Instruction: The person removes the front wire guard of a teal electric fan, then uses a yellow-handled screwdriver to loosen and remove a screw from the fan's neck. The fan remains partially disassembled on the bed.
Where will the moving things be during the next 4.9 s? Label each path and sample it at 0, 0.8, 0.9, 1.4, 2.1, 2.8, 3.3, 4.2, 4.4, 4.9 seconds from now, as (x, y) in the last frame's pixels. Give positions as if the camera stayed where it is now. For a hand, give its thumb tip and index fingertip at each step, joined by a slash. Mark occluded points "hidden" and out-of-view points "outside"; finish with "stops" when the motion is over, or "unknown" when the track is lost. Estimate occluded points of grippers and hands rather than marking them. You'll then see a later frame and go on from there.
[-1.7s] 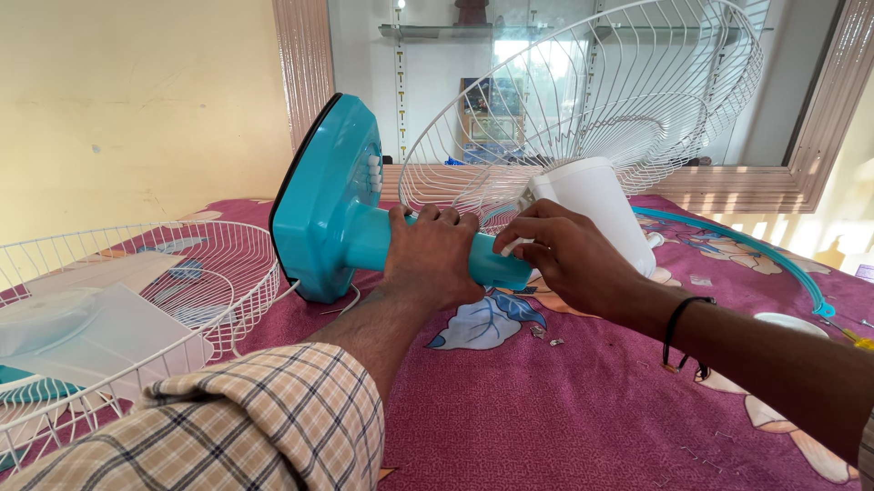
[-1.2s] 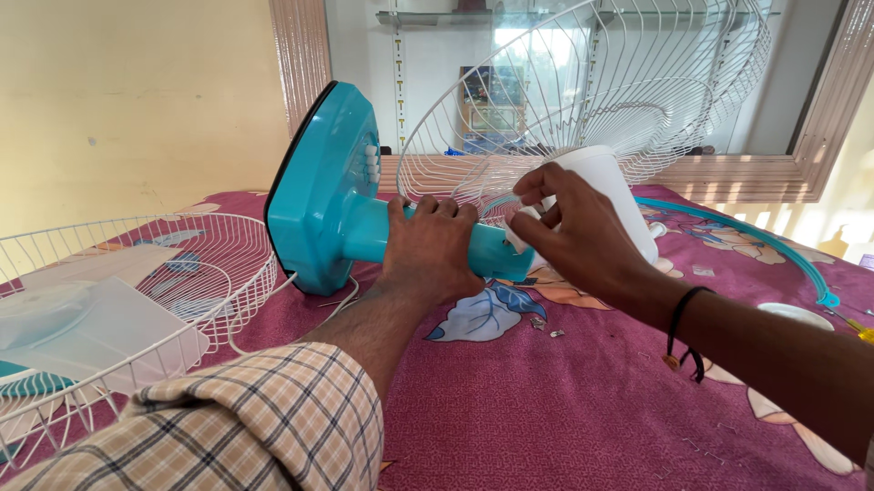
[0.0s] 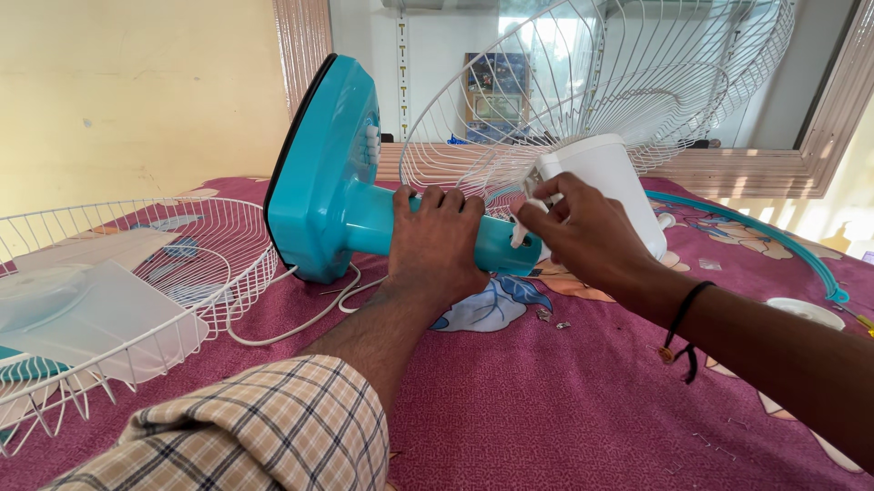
right hand: (523, 211)/(541, 204) (528, 245)/(502, 246) (543, 248)/(504, 213) (515, 224)/(536, 232) (527, 248)/(511, 235) (518, 240)/(509, 229) (521, 259)/(507, 243) (514, 238)/(514, 236) (515, 222)/(529, 246) (533, 239)/(537, 210)

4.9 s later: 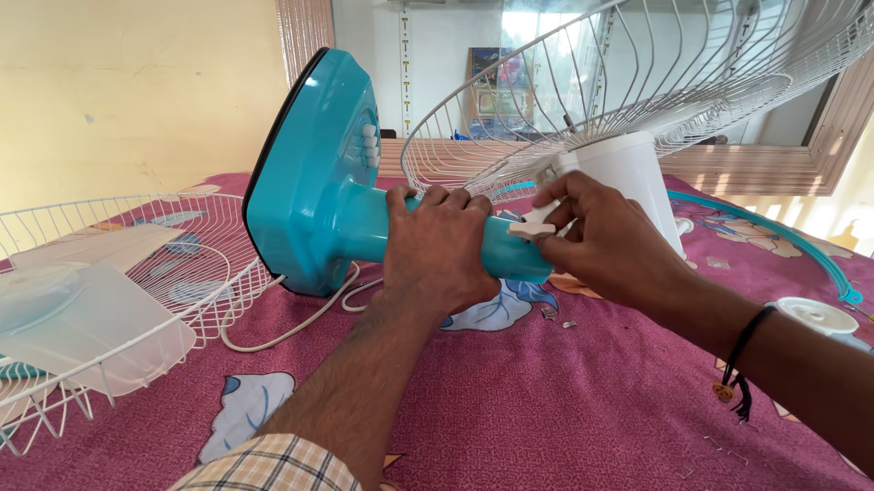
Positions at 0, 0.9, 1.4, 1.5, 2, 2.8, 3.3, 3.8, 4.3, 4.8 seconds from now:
white wing knob bolt: (531, 230) (531, 211) (530, 215) (529, 219) (520, 216) (526, 209) (538, 214) (560, 231) (596, 236) (595, 252)
left hand: (481, 277)/(481, 209) (490, 277)/(471, 212) (488, 279)/(475, 209) (487, 274)/(476, 209) (486, 273)/(473, 210) (487, 274)/(472, 212) (486, 277)/(473, 213) (489, 272)/(479, 212) (484, 275)/(481, 211) (476, 241)/(463, 194)
right hand: (537, 238)/(541, 208) (530, 212)/(518, 209) (515, 218)/(521, 227) (529, 206)/(523, 178) (525, 226)/(511, 213) (522, 222)/(532, 225) (544, 220)/(537, 205) (565, 234)/(552, 232) (605, 242)/(600, 246) (602, 262)/(595, 261)

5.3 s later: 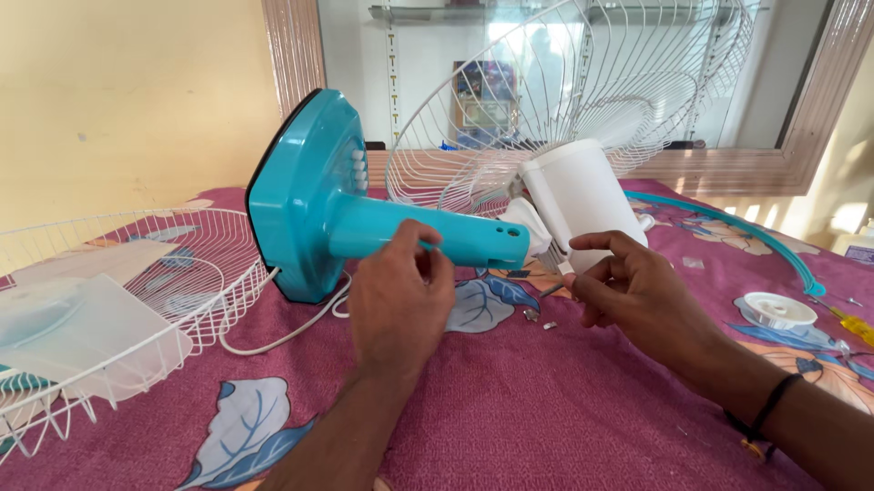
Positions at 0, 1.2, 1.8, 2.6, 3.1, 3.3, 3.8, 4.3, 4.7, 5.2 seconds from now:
white wing knob bolt: (563, 277) (654, 249) (685, 273) (715, 318) (704, 324) (706, 323) (712, 321) stops
yellow-handled screwdriver: (855, 326) (855, 326) (855, 326) (855, 326) (855, 326) (855, 326) (855, 326) (855, 326) (855, 326) outside
left hand: (440, 256)/(434, 244) (455, 254)/(444, 257) (453, 255)/(442, 270) (517, 274)/(507, 240) (509, 283)/(500, 258) (492, 266)/(479, 233) (471, 259)/(461, 217) (482, 254)/(477, 212) (688, 269)/(695, 218) (709, 291)/(702, 243)
right hand: (568, 276)/(571, 255) (663, 252)/(665, 235) (702, 275)/(715, 277) (734, 321)/(743, 321) (696, 309)/(707, 316) (651, 308)/(660, 314) (663, 288)/(669, 278) (838, 326)/outside (815, 337)/(845, 306) (851, 334)/(853, 337)

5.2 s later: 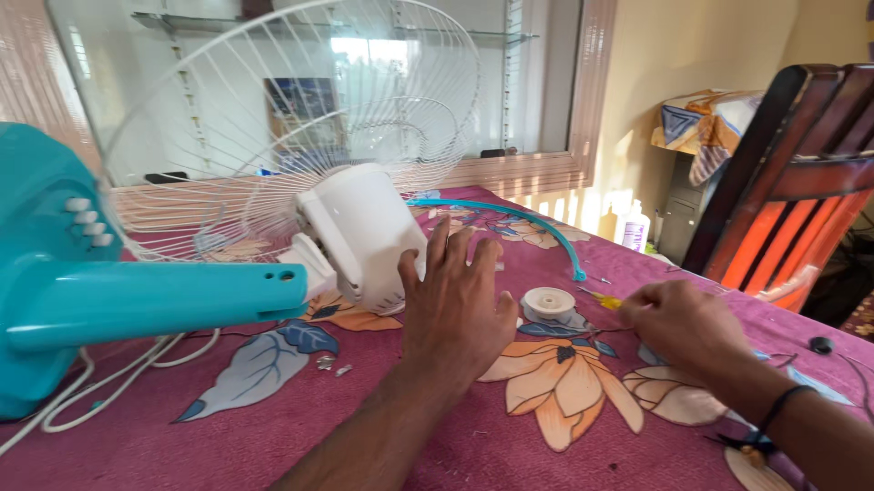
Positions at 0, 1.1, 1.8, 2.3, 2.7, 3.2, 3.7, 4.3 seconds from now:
teal table fan with white motor and rear guard: (79, 303) (70, 321) (98, 312) (98, 313) (99, 317) (93, 316) (95, 315) (101, 322)
yellow-handled screwdriver: (612, 303) (244, 329) (232, 311) (231, 323) (217, 338) (203, 335) (181, 347) (206, 334)
left hand: (503, 300)/(492, 255) (287, 349)/(273, 288) (294, 345)/(278, 276) (301, 346)/(281, 294) (306, 349)/(284, 289) (306, 349)/(281, 295) (308, 353)/(281, 293) (287, 357)/(289, 284)
right hand: (623, 312)/(629, 312) (379, 259)/(394, 263) (372, 245)/(380, 261) (371, 252)/(380, 278) (365, 259)/(377, 285) (345, 264)/(362, 286) (345, 262)/(367, 291) (337, 266)/(362, 283)

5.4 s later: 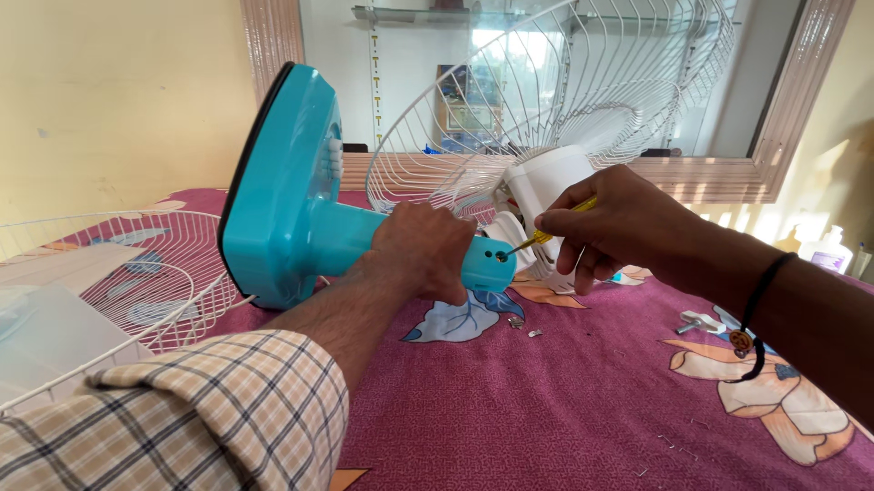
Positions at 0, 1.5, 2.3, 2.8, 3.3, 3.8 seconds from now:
yellow-handled screwdriver: (557, 225) (539, 233) (555, 242) (563, 255) (561, 264) (558, 261)
right hand: (540, 215)/(552, 243) (523, 228)/(547, 254) (543, 262)/(522, 247) (553, 260)/(545, 251) (565, 251)/(562, 278) (558, 247)/(569, 290)

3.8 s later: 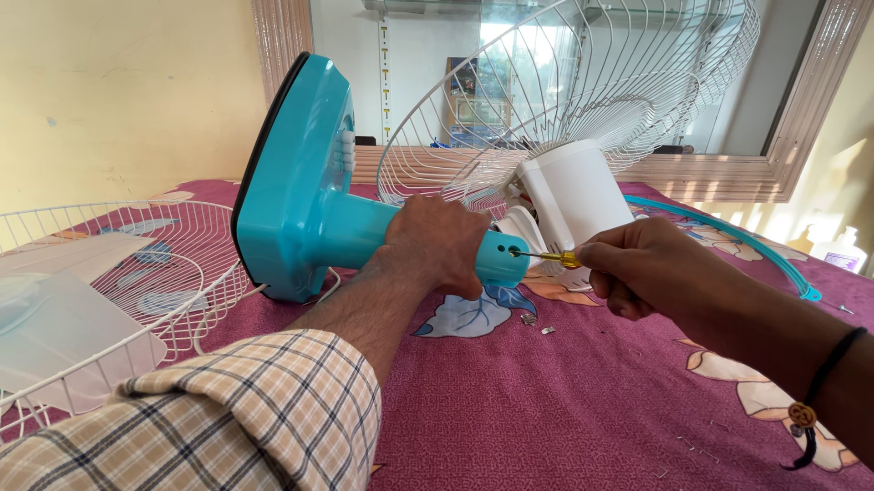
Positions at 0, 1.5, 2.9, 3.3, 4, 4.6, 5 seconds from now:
yellow-handled screwdriver: (576, 259) (584, 251) (575, 234) (586, 255) (580, 258) (574, 223) (580, 250)
right hand: (577, 245)/(587, 289) (594, 235)/(591, 268) (571, 246)/(561, 230) (591, 236)/(583, 275) (582, 247)/(587, 275) (565, 241)/(561, 222) (567, 264)/(568, 245)

